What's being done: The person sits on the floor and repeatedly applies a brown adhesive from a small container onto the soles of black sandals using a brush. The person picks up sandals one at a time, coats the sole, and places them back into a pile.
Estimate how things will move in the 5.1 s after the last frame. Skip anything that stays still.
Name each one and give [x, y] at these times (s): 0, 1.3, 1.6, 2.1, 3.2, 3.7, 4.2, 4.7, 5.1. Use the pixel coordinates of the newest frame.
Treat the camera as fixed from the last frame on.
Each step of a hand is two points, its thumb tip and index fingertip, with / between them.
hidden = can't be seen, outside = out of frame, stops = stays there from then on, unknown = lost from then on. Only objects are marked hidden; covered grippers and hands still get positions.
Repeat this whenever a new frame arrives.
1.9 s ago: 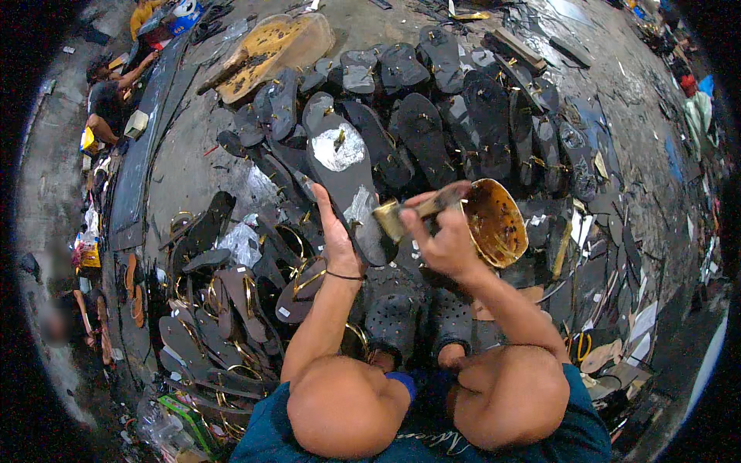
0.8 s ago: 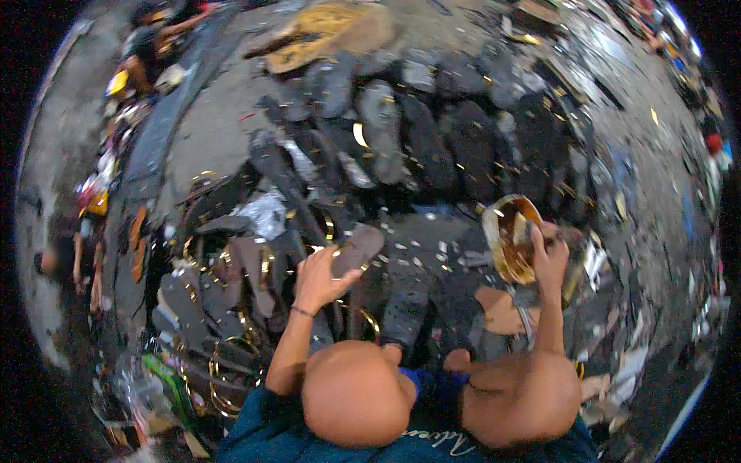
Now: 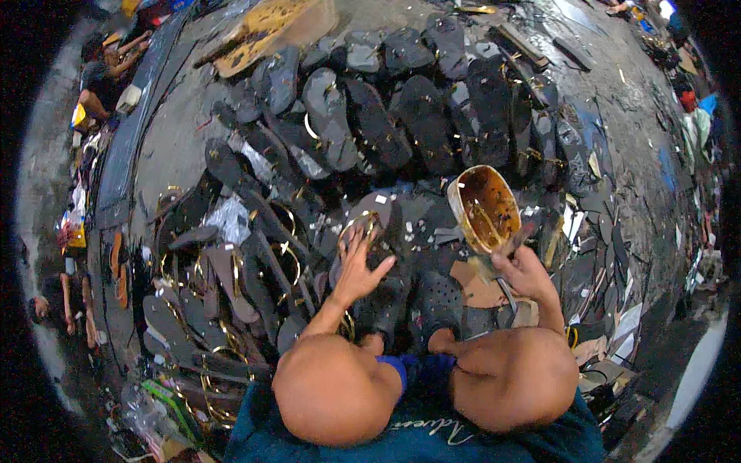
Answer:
wooden-handled glue brush: [509, 248] [459, 183] [417, 193] [413, 200] [444, 205] [504, 189] [526, 260] [419, 172] [420, 180]
black-soled sandal with gold straps: [364, 234] [359, 269] [357, 153] [358, 150] [222, 170] [265, 163] stops
black-soled sandal with gold straps: hidden hidden hidden hidden hidden [277, 241] [383, 258] [373, 222] [386, 244]
left hand: [386, 262]/[371, 233] [349, 244]/[388, 245] [329, 164]/[372, 161] [333, 158]/[387, 166] [233, 184]/[242, 175] [261, 263]/[255, 248] [375, 280]/[369, 268] [350, 193]/[376, 187] [353, 198]/[379, 191]
right hand: [493, 265]/[496, 257] [475, 175]/[459, 171] [400, 198]/[406, 186] [391, 208]/[395, 197] [433, 209]/[434, 201] [493, 191]/[505, 192] [511, 269]/[523, 260] [417, 181]/[422, 168] [408, 194]/[414, 181]

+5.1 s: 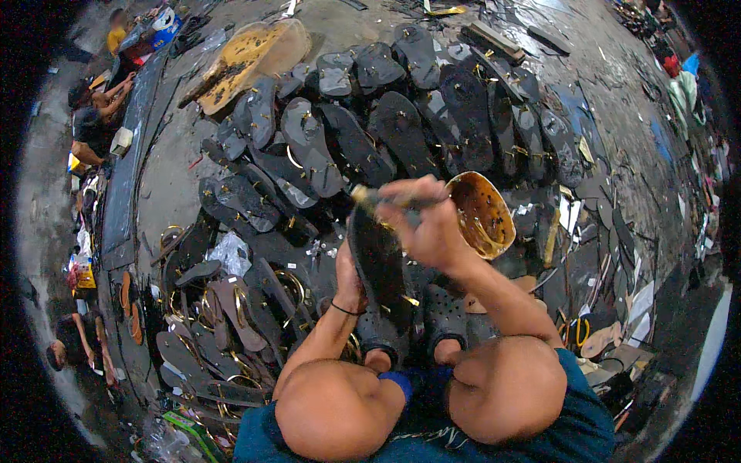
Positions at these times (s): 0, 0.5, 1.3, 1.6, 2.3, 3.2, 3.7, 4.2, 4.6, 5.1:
wooden-handled glue brush: [396, 201] [406, 207] [394, 205] [399, 194] [423, 193] [513, 193] [515, 243] [511, 232] [483, 196] [428, 192]
black-soled sandal with gold straps: [377, 264] [365, 246] [327, 190] [335, 194] [350, 191] [369, 100] stops
black-soled sandal with gold straps: hidden hidden hidden hidden hidden [293, 292] [317, 257] [382, 238] [404, 238] [383, 235]
left hand: [338, 224]/[363, 214] [318, 221]/[342, 211] [296, 195]/[338, 181] [314, 187]/[366, 181] [316, 193]/[351, 186] [288, 316]/[267, 299] [326, 292]/[310, 280] [405, 258]/[402, 234] [391, 201]/[405, 193] [353, 211]/[377, 206]
right hand: [386, 216]/[390, 203] [400, 211]/[402, 203] [381, 214]/[386, 203] [373, 220]/[376, 208] [399, 204]/[401, 200] [493, 204]/[504, 201] [506, 248]/[523, 250] [500, 243]/[499, 237] [458, 206]/[463, 192] [409, 209]/[417, 195]

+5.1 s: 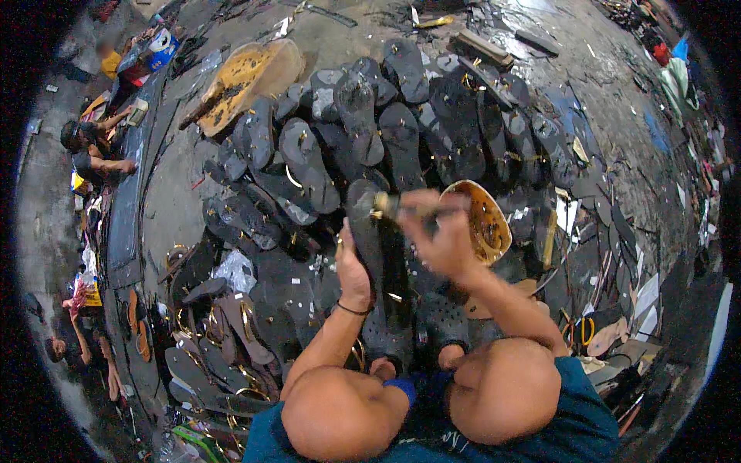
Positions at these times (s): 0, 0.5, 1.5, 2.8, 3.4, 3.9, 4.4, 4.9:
wooden-handled glue brush: [417, 206] [438, 202] [400, 216] [438, 215] [473, 203] [516, 236] [501, 255] [514, 237]
black-soled sandal with gold straps: [377, 249] [363, 303] [323, 207] [305, 183] [292, 106] stops
black-soled sandal with gold straps: hidden hidden hidden hidden hidden [361, 284] [349, 290] [375, 262]
left hand: [347, 228]/[371, 221] [346, 280]/[378, 283] [287, 210]/[336, 198] [277, 178]/[309, 167] [335, 324]/[306, 314] [341, 307]/[319, 296] [345, 307]/[331, 297] [364, 293]/[387, 272]
right hand: [400, 223]/[406, 209] [422, 207]/[412, 204] [387, 222]/[392, 215] [419, 225]/[424, 217] [471, 211]/[482, 205] [503, 248]/[515, 244] [491, 266]/[502, 259] [498, 251]/[507, 245]

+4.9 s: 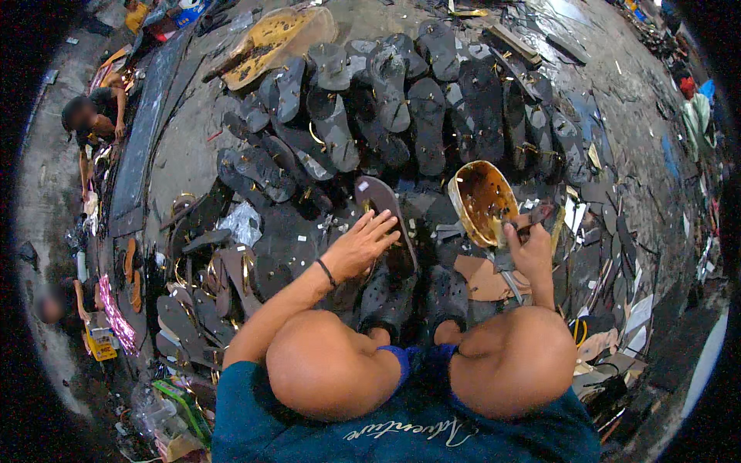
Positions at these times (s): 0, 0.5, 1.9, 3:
wooden-handled glue brush: [523, 221] [514, 244] [424, 175] [396, 192]
black-soled sandal with gold straps: [386, 227] [377, 225] [372, 202] [337, 156]
left hand: [370, 257]/[397, 238] [408, 219]/[371, 201] [350, 185]/[378, 184] [304, 156]/[352, 153]
right hand: [507, 232]/[516, 228] [502, 256]/[513, 252] [414, 175]/[416, 170] [386, 198]/[390, 186]

